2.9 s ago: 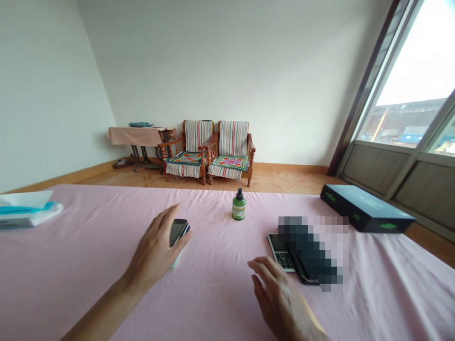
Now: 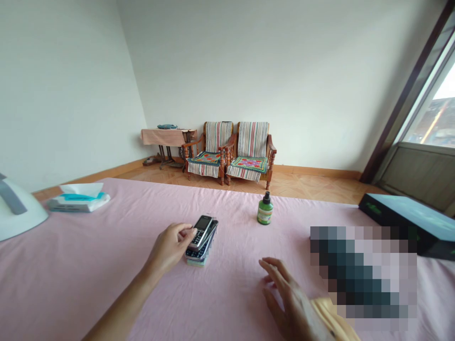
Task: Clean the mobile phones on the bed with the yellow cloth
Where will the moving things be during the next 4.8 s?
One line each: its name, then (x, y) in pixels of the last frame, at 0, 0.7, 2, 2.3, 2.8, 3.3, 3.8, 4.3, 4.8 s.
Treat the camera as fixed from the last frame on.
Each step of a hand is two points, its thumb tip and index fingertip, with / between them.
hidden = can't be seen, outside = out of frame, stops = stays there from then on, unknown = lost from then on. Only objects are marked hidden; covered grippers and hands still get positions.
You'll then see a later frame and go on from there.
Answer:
black smartphone with marked back: (352, 271) (352, 271) (352, 271) (352, 271) (352, 271) (352, 271) (341, 257) (342, 259) (329, 248)
left hand: (197, 230)/(194, 228) (202, 241)/(197, 217) (201, 242)/(194, 215) (205, 242)/(193, 216) (203, 242)/(195, 218) (204, 240)/(188, 214) (211, 259)/(210, 235) (226, 286)/(235, 263) (233, 294)/(247, 277)
right hand: (272, 286)/(260, 264) (272, 291)/(258, 270) (270, 296)/(257, 291) (246, 279)/(236, 253) (219, 255)/(211, 225) (244, 262)/(238, 237) (340, 263)/(359, 243) (338, 263)/(362, 245) (330, 264)/(349, 235)

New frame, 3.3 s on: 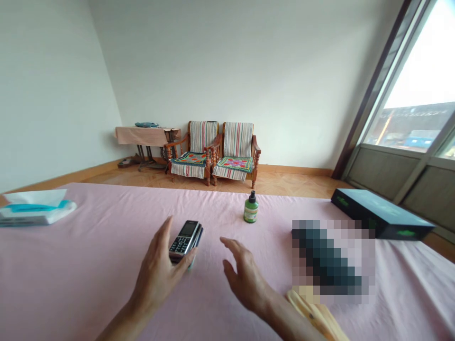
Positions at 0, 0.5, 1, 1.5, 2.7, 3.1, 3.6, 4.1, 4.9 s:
black smartphone with marked back: (323, 255) (319, 248) (319, 250) (308, 242) (221, 259) (214, 256) (215, 255) (213, 257) (205, 253)
black smartphone: hidden hidden hidden hidden (328, 259) (328, 259) (318, 250) (311, 244) (222, 253)
left hand: (190, 245)/(172, 219) (197, 264)/(197, 239) (213, 290)/(223, 265) (221, 297)/(234, 278) (220, 296)/(228, 284) (218, 298)/(227, 280) (200, 288)/(228, 274) (198, 294)/(227, 275) (202, 287)/(212, 288)
right hand: (232, 263)/(225, 239) (317, 253)/(332, 234) (316, 253)/(334, 236) (309, 255)/(324, 228) (238, 264)/(230, 246) (240, 259)/(232, 245) (317, 258)/(327, 239) (309, 257)/(325, 232) (231, 261)/(237, 235)

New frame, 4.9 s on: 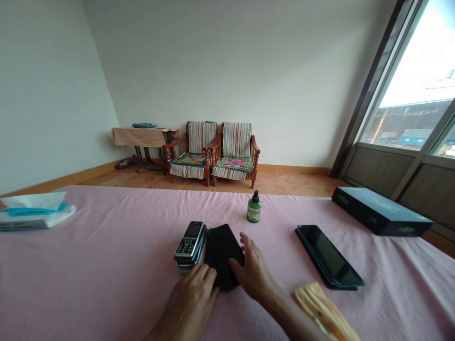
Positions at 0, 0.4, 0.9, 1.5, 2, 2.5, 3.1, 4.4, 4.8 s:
black smartphone: (227, 253) (223, 255) (221, 256) (218, 254) (218, 254) (218, 254) (218, 254) hidden hidden
black smartphone: (331, 254) (331, 254) (331, 254) (331, 254) (322, 247) (269, 243) (228, 249) (220, 254) (219, 254)
black smartphone: hidden hidden hidden hidden hidden (329, 258) (329, 258) (329, 258) (316, 247)
left hand: (210, 287)/(220, 288) (214, 294)/(223, 266) (208, 289)/(219, 267) (214, 285)/(220, 266) (220, 282)/(224, 266) (212, 286)/(221, 279) (203, 290)/(218, 287) (205, 285)/(213, 264) (200, 287)/(212, 277)
right hand: (237, 261)/(242, 235) (240, 277)/(236, 250) (237, 280)/(230, 254) (286, 254)/(281, 237) (320, 257)/(333, 237) (276, 259)/(283, 231) (232, 259)/(241, 230) (238, 273)/(236, 252) (315, 254)/(318, 239)

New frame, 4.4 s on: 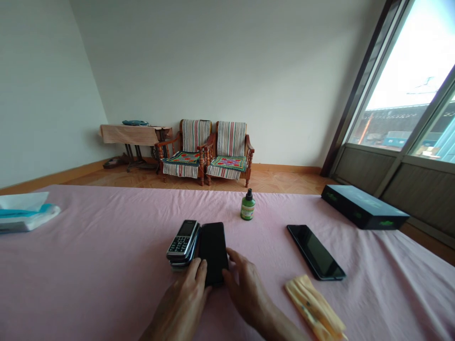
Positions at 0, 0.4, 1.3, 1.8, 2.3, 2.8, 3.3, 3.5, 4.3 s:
black smartphone: (316, 251) (306, 242) (233, 239) (216, 250) stops
black smartphone: hidden hidden (314, 253) (314, 253) (314, 253) (314, 253) (308, 246) (308, 247) (283, 243)
left hand: (198, 284)/(206, 262) (193, 285)/(206, 275) (198, 285)/(208, 260) (193, 286)/(208, 255) (202, 287)/(209, 258) (200, 282)/(209, 259) (199, 283)/(209, 259) stops
right hand: (231, 270)/(229, 249) (304, 248)/(308, 234) (239, 257)/(247, 226) (224, 256)/(230, 232) (227, 273)/(225, 252) (250, 262)/(248, 245) (307, 256)/(318, 241) (306, 254)/(321, 239) (290, 236)/(290, 244)

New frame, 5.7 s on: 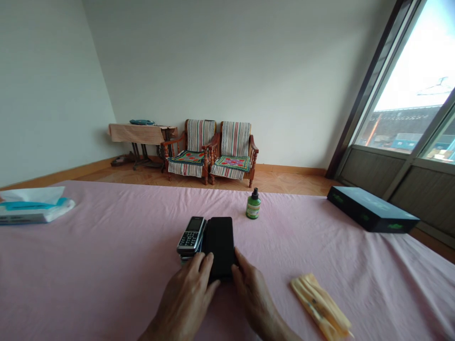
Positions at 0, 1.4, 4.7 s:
yellow cloth: (320, 306) (311, 296) hidden
green spray bottle: (253, 206) (253, 206) (297, 244)
left hand: (207, 279)/(214, 256) (250, 321)/(257, 317) unknown
right hand: (234, 267)/(229, 248) (311, 289)/(310, 294) (290, 234)/(308, 214)

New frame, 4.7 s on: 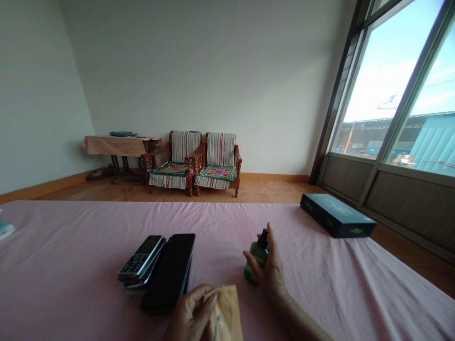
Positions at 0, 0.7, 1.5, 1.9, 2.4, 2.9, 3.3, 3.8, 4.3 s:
yellow cloth: hidden (239, 276) (242, 275) (247, 290) (251, 268) (251, 256) (246, 262) (253, 281) (243, 277)
green spray bottle: (257, 261) (271, 283) (269, 285) (270, 297) (277, 285) (267, 302) (283, 284) (286, 281) (285, 287)
right hand: (251, 251)/(269, 227) (263, 266)/(271, 238) (259, 266)/(266, 239) (256, 273)/(260, 243) (262, 264)/(270, 240) (250, 278)/(253, 257) (271, 256)/(270, 246) (276, 255)/(272, 243) (273, 262)/(268, 246)

